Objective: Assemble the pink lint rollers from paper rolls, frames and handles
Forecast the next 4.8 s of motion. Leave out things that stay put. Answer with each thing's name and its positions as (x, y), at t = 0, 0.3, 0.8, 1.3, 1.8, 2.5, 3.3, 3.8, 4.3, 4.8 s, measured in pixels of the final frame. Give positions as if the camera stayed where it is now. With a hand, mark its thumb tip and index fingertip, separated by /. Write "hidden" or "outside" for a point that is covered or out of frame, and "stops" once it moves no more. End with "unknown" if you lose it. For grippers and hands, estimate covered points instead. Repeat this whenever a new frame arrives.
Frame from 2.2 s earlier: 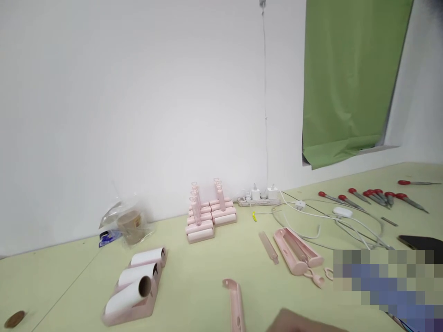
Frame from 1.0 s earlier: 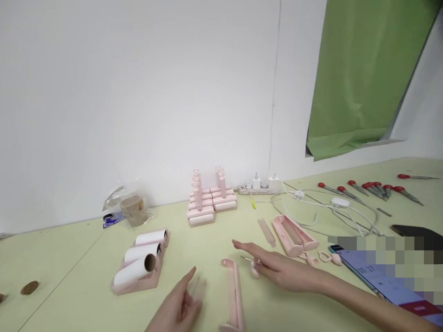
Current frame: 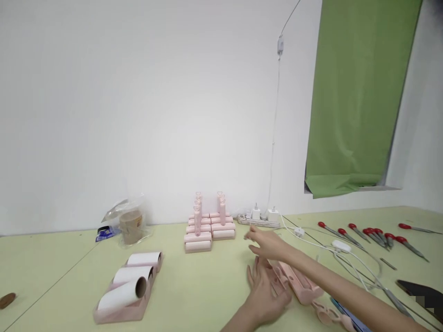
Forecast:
small metal screwdriver: hidden hidden hidden outside (252, 290) (240, 320) (241, 301) (236, 287) (231, 229) (185, 302)
translucent handle tube: (250, 292) (265, 284) stops
pink roller frame: (223, 228) (223, 230) (214, 293) (225, 313) outside outside outside stops
white paper roll: (224, 234) (222, 237) (213, 301) (209, 311) outside outside (209, 295) (203, 301) (222, 249) (184, 241)
clear roller cover: (224, 238) (222, 240) (212, 307) (218, 299) (227, 287) stops
translucent handle tube: (223, 215) (224, 218) (223, 277) (266, 326) outside outside outside stops
pink heart-loop handle cap: (222, 199) (224, 204) (225, 257) outside hidden hidden outside outside hidden hidden
round pink end cap: hidden hidden hidden hidden (213, 302) (217, 311) (212, 280) (211, 278) (211, 278) hidden
left hand: (286, 292)/(269, 258) (231, 285)/(226, 267) (221, 310)/(209, 274) (194, 271)/(213, 281) (224, 327)/(219, 308) (230, 326)/(227, 313) (215, 295)/(211, 290) (204, 302)/(203, 295) (234, 252)/(224, 241) (192, 224)/(185, 222)
right hand: (251, 245)/(246, 240) (226, 233)/(226, 227) (218, 297)/(225, 287) (244, 321)/(236, 300) (256, 291)/(244, 282) (250, 329)/(230, 290) (249, 300)/(239, 301) (239, 286)/(229, 292) (236, 232)/(230, 226) (186, 315)/(186, 302)

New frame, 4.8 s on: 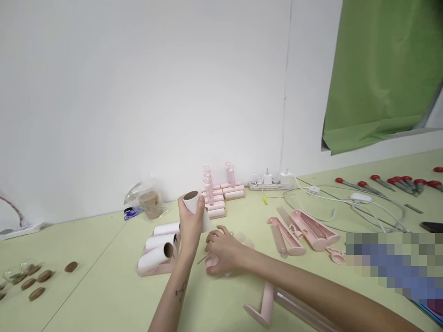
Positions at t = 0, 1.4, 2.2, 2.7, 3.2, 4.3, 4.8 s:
small metal screwdriver: (206, 257) (283, 232) (281, 285) (267, 284) (272, 238) (264, 267) hidden
pink roller frame: (267, 302) (267, 302) (272, 288) (248, 267) (205, 259) (233, 266) (233, 266)
white paper roll: (196, 211) (243, 247) (157, 271) (168, 246) stops
clear roller cover: (242, 243) (246, 258) (159, 282) (168, 254) stops
translucent handle tube: (303, 312) (303, 312) (297, 303) (267, 275) (266, 237) (252, 289) (212, 279)
pink heart-loop handle cap: hidden hidden hidden hidden hidden (262, 274) (263, 263)
left hand: (201, 196)/(195, 194) (252, 252)/(242, 237) (157, 279)/(158, 252) (206, 255)/(200, 243) (212, 250)/(217, 247) (249, 298)/(251, 283) unknown
right hand: (209, 267)/(207, 257) (271, 232)/(270, 238) (292, 321)/(287, 286) (271, 289)/(261, 277) (264, 251)/(263, 249) (273, 288)/(258, 271) unknown

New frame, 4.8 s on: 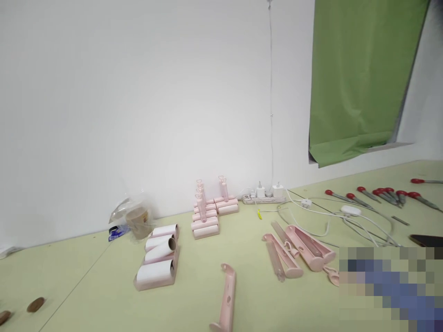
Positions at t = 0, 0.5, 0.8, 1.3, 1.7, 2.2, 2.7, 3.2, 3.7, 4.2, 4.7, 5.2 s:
small metal screwdriver: hidden hidden hidden (306, 277) hidden hidden hidden hidden (257, 289) (243, 283) (253, 293) (252, 292)
pink roller frame: (228, 299) (228, 299) (234, 303) (260, 261) (265, 253) (281, 251) stops
translucent handle tube: (202, 316) (163, 306) (216, 309) hidden hidden hidden hidden hidden hidden hidden hidden hidden
pink heart-loop handle cap: (258, 291) (259, 279) (259, 272) hidden hidden hidden hidden hidden hidden hidden hidden hidden
pink roller frame: (205, 223) (205, 223) (205, 223) (205, 223) (205, 223) (210, 240) (231, 230) (223, 313) (237, 309) (244, 314) (246, 328) (246, 328)
white paper roll: (206, 231) (206, 231) (206, 231) (206, 231) (206, 231) (212, 249) (231, 241) (211, 309) (226, 308) (227, 315) (229, 316) (220, 288)
clear roller cover: (206, 235) (206, 235) (206, 235) (206, 235) (206, 235) (212, 253) (231, 265) (232, 261) stops
translucent handle tube: (202, 210) (202, 210) (202, 210) (202, 210) (202, 210) (210, 225) (245, 220) (257, 326) (253, 303) (258, 312) (265, 322) (265, 322)
pink heart-loop handle cap: (200, 196) (200, 196) (200, 196) (200, 196) (200, 196) (209, 208) (260, 200) outside (301, 319) (301, 299) hidden hidden

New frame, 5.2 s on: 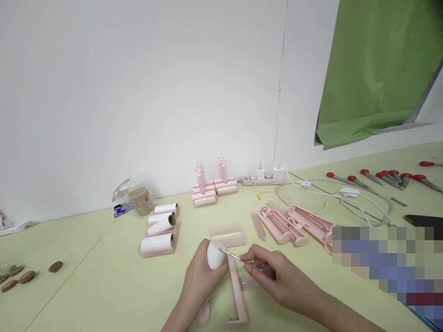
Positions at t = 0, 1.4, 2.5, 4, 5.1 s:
small metal screwdriver: (244, 261) (239, 256) (204, 317) (254, 290) hidden
pink roller frame: (238, 291) (238, 291) (238, 291) (237, 288) (229, 268)
white paper roll: (215, 257) (212, 249) (182, 245) (149, 272) (151, 263)
clear roller cover: (228, 236) (228, 236) (228, 236) (154, 283) (153, 274)
round pink end cap: (217, 244) (214, 239) (227, 239) hidden hidden
left hand: (223, 259)/(219, 254) (218, 254)/(213, 249) (187, 231)/(185, 229) (149, 277)/(155, 256) unknown
right hand: (248, 266)/(245, 270) (244, 260)/(240, 263) (209, 331)/(209, 304) (258, 289)/(252, 280) (258, 290)/(257, 294)

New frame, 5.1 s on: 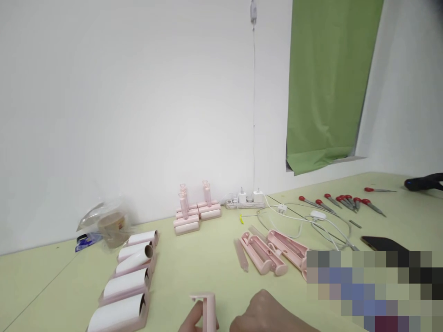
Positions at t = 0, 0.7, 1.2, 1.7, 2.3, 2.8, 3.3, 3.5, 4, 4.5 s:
small metal screwdriver: hidden hidden (249, 287) (237, 316) (242, 269) (264, 275) (293, 283) (259, 291) hidden hidden
pink roller frame: (210, 312) (218, 306) (224, 302) outside stops
translucent handle tube: hidden hidden (235, 279) (203, 296) (214, 289) (223, 303) (165, 302) (199, 291) (193, 304) outside
pink heart-loop handle cap: hidden hidden hidden (212, 257) (225, 272) (235, 300) (276, 279) (280, 276) (288, 271) hidden

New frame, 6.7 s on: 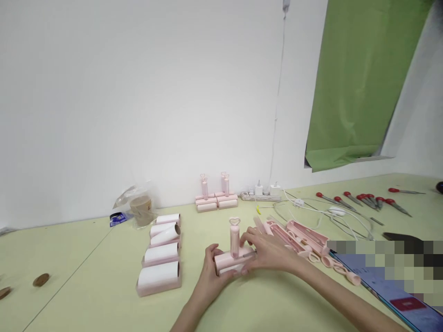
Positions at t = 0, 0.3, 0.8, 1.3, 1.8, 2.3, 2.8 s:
small metal screwdriver: (244, 259) (251, 272) (266, 300) (254, 257) (248, 259) (247, 259) (253, 262)
pink lint roller with heart handle: (234, 258) (233, 252) (228, 276) (232, 277) (235, 282) (234, 282) (231, 287)
clear roller cover: (235, 271) (236, 264) (236, 240) stops
left hand: (233, 272)/(217, 246) (232, 263)/(222, 247) (222, 250)/(229, 256) (236, 266)/(231, 261) (241, 267)/(234, 262) (241, 264)/(230, 263) (238, 268)/(229, 263)
right hand: (243, 270)/(240, 245) (234, 244)/(237, 245) (263, 271)/(244, 261) (261, 262)/(254, 259) (261, 268)/(248, 260) (257, 268)/(243, 257) (258, 267)/(243, 257)

